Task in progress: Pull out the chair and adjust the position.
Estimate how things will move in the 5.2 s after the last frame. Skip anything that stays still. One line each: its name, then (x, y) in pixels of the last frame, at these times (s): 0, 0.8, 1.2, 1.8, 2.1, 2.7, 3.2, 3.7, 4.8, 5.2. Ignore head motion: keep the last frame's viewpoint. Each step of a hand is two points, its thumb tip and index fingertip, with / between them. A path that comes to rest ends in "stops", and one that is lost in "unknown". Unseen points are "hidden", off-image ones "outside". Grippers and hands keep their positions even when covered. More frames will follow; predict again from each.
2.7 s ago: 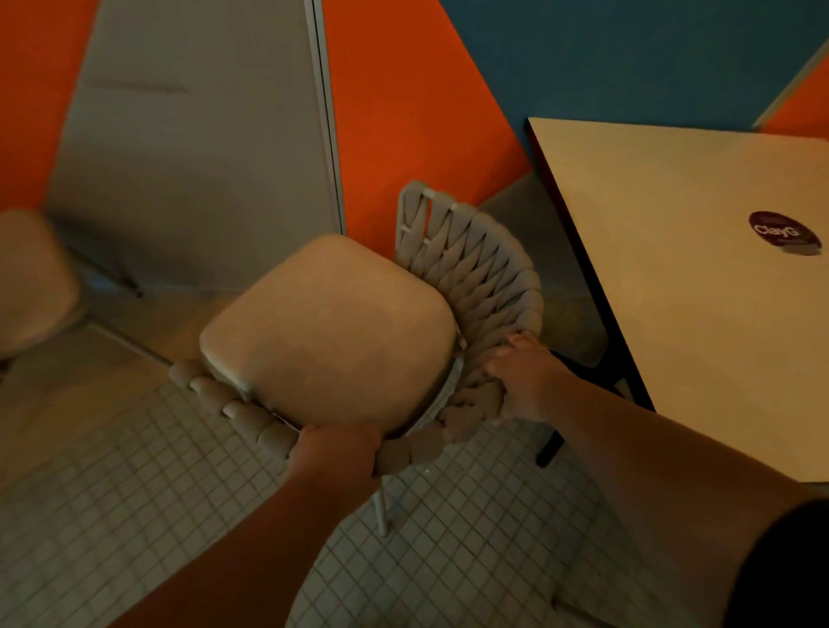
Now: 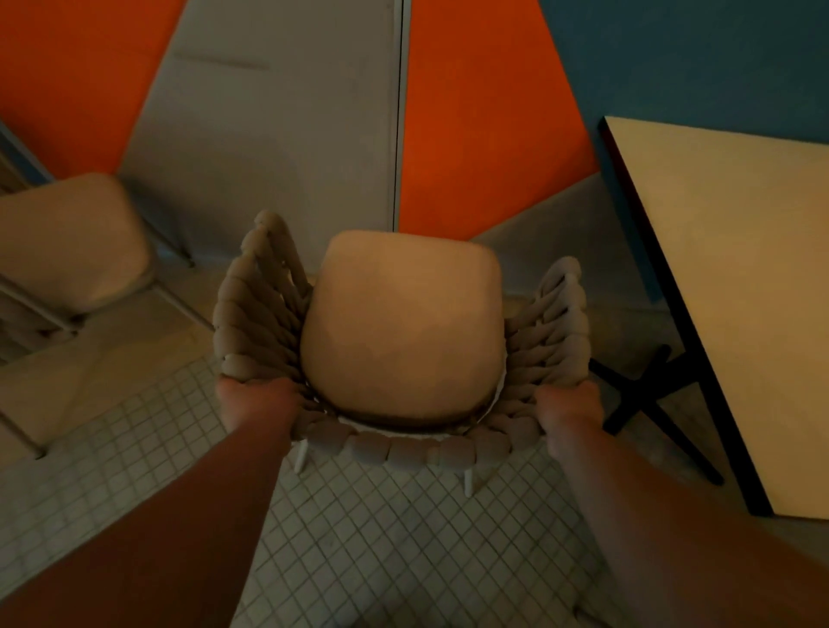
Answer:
woven-back beige chair: (403, 356) (408, 347) (404, 343) (406, 344) (401, 346) (383, 347) (376, 342) (375, 341) (403, 322) (409, 319)
left hand: (280, 383)/(257, 378) (277, 348)/(234, 335) (420, 480)/(379, 427) (398, 469)/(363, 443) (345, 465)/(327, 428) (252, 442)/(281, 396) (215, 378)/(235, 330) (305, 410)/(219, 384) (293, 336)/(249, 285) (294, 326)/(250, 273)
right hand: (535, 388)/(561, 386) (519, 412)/(550, 414) (500, 436)/(545, 346) (529, 457)/(536, 399) (481, 481)/(513, 434) (366, 505)/(421, 444) (316, 494)/(389, 468) (458, 458)/(474, 406) (409, 433)/(471, 423) (403, 420)/(463, 416)

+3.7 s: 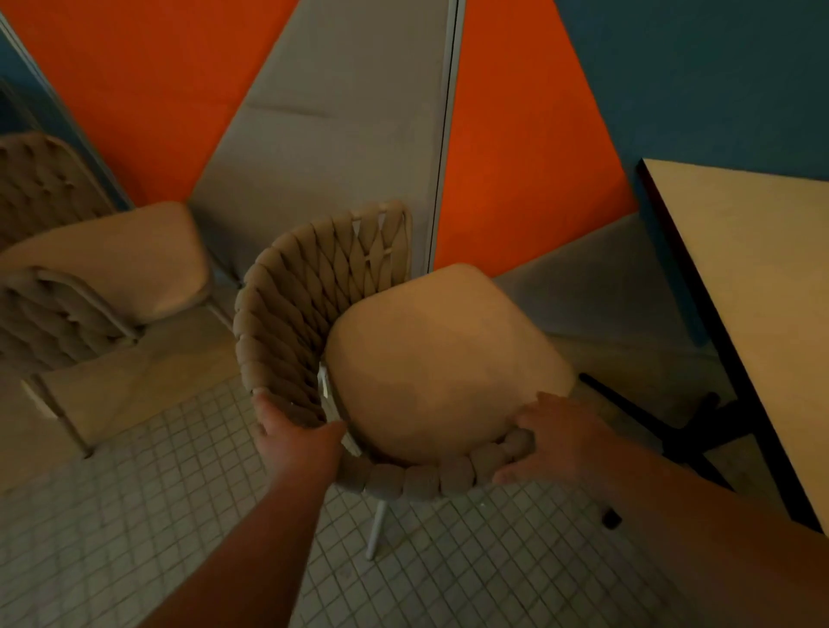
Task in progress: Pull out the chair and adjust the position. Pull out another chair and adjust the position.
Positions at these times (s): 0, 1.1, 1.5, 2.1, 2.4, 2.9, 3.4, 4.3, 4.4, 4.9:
woven-back beige chair: (408, 365) (437, 350) (442, 347) (448, 348) (458, 341) stops
left hand: (341, 423)/(263, 391) (334, 352)/(297, 302) (335, 342)/(299, 291) (351, 334)/(312, 285) (420, 310)/(398, 252) (503, 417)/(472, 315) outside/(575, 577) unknown
right hand: (490, 483)/(507, 434) (441, 452)/(504, 450) (436, 440)/(496, 442) (433, 428)/(484, 436) (513, 352)/(558, 313) (742, 484)/(758, 384) outside unknown

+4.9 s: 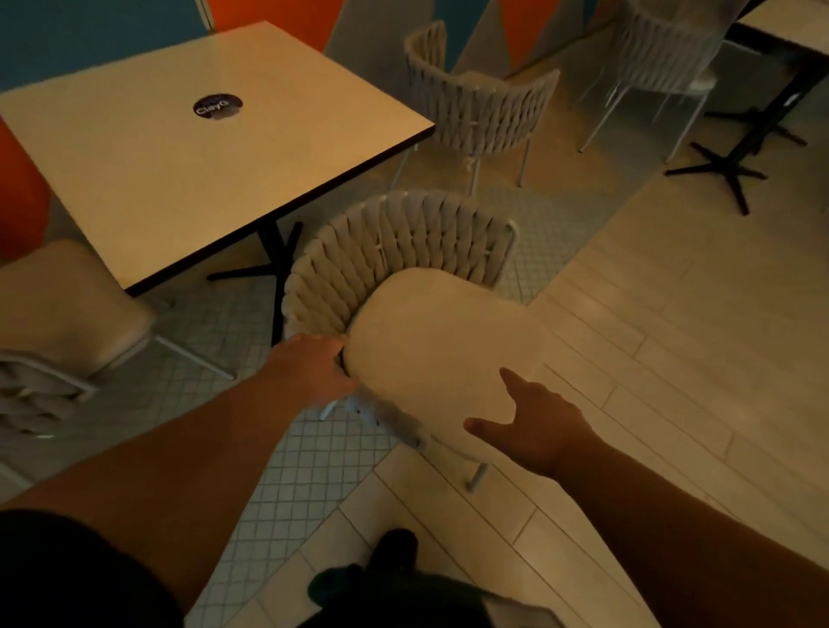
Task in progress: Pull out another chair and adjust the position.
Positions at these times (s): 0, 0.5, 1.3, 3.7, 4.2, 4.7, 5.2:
woven-back beige chair: (414, 330) (428, 327) (431, 326) (480, 323) (487, 323) (496, 324) (507, 319)
left hand: (361, 385)/(348, 344) (390, 404)/(359, 374) (349, 401)/(341, 378) (405, 345)/(397, 345) unknown
right hand: (464, 417)/(505, 363) (470, 389)/(471, 346) (382, 425)/(379, 411) (538, 382)/(535, 390) unknown

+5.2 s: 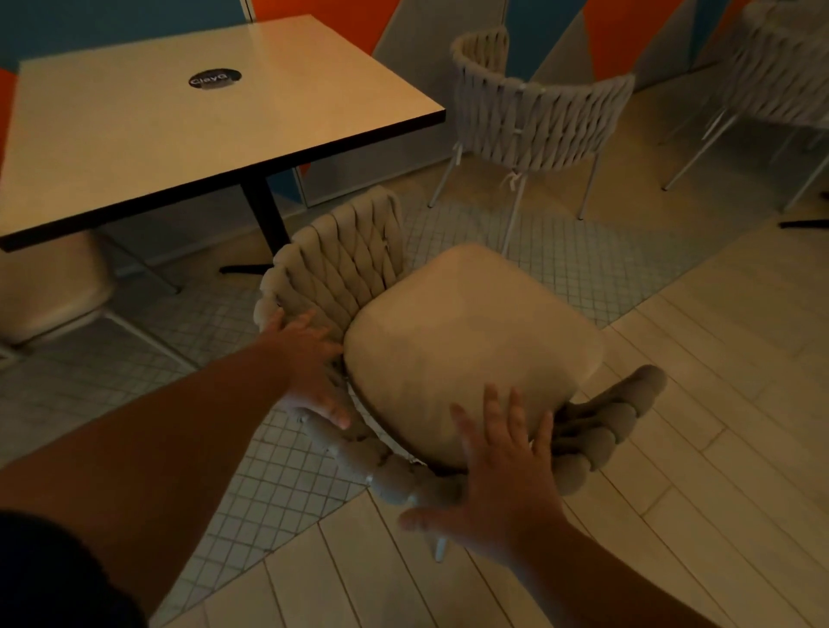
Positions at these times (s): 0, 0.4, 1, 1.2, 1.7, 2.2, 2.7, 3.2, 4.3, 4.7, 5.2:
woven-back beige chair: (447, 360) (443, 361) (438, 356) (436, 358) (434, 371) (436, 373) (435, 369) (425, 372) (398, 388) (371, 371) (364, 372)
left hand: (355, 421)/(346, 347) (346, 390)/(303, 387) (359, 408)/(311, 412) (378, 421)/(336, 416) (422, 444)/(384, 493) (389, 405)/(357, 379) (276, 360)/(251, 346) (276, 402)/(245, 387) (294, 488)/(247, 486) (228, 448)/(195, 445) (379, 502)/(335, 486)
right hand: (401, 517)/(456, 395) (399, 511)/(469, 499) (468, 513)/(516, 481) (502, 504)/(536, 469) (572, 487)/(577, 434) (563, 416)/(590, 355) (589, 411)/(613, 392) (591, 376)/(613, 358) (567, 327)/(573, 311) (532, 317)/(541, 301) (498, 410)/(526, 313)

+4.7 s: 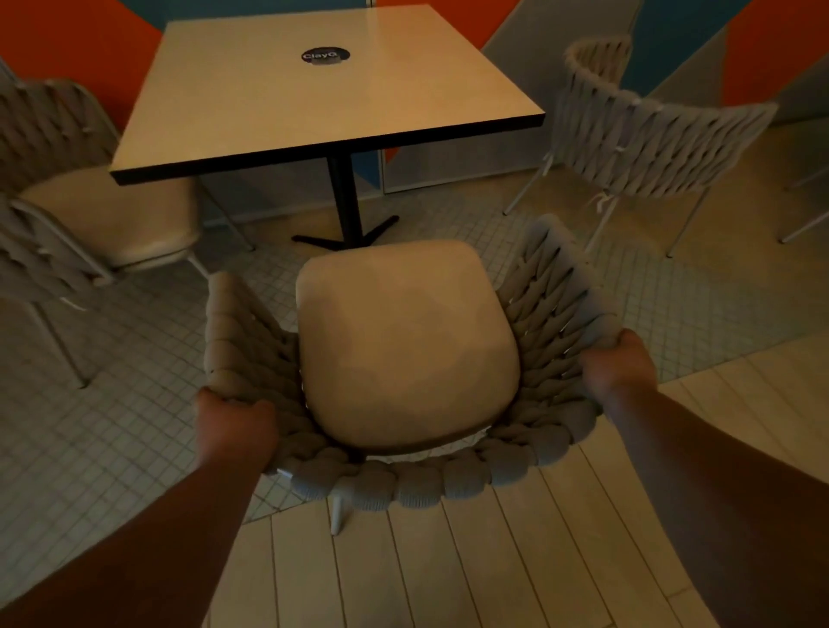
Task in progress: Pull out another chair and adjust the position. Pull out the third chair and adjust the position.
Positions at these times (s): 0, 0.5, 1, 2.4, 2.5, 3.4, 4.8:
woven-back beige chair: (408, 365) (407, 366) (397, 357) (705, 28) stops
left hand: (259, 406)/(231, 394) (387, 500)/(348, 470) (391, 477)/(347, 462) (746, 120)/(678, 76) (815, 110)/(737, 68) (807, 8)/outside unknown
right hand: (593, 351)/(606, 335) (533, 440)/(586, 345) (521, 400)/(573, 326) outside outside outside unknown

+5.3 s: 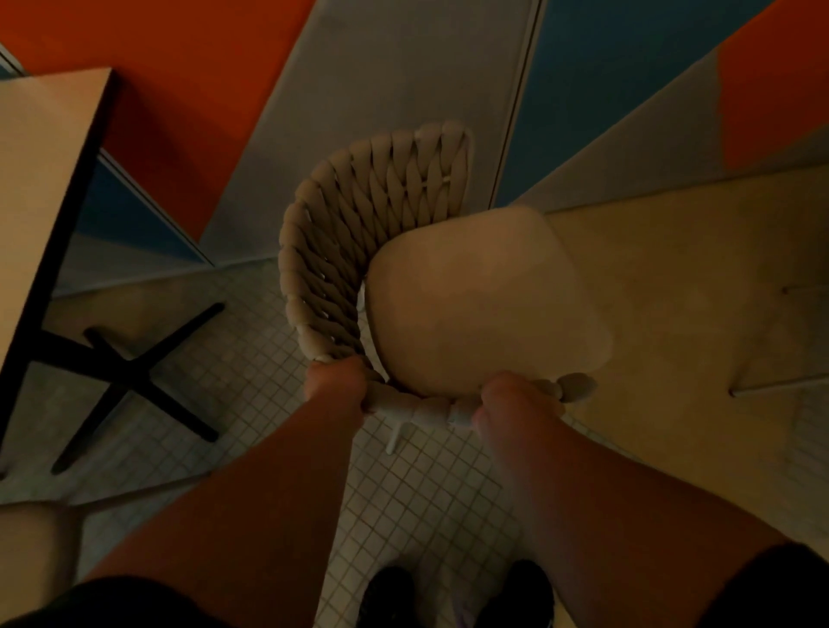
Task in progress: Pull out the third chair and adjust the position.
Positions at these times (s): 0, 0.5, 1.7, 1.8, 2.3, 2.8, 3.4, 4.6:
woven-back beige chair: (440, 295) (431, 297) (442, 298) (441, 297) (439, 304) (440, 314) (443, 309) (440, 322)
left hand: (355, 359)/(342, 358) (423, 394)/(415, 401) (336, 381)/(331, 325) (341, 380)/(337, 331) (363, 400)/(348, 357) (440, 420)/(403, 405) (475, 425)/(427, 397) (308, 358)/(280, 342)
right hand: (484, 403)/(505, 389) (555, 339)/(590, 341) (453, 423)/(506, 413) (453, 424)/(508, 412) (490, 431)/(529, 405) (588, 413)/(590, 369) (584, 396)/(585, 316) (594, 339)/(618, 329)

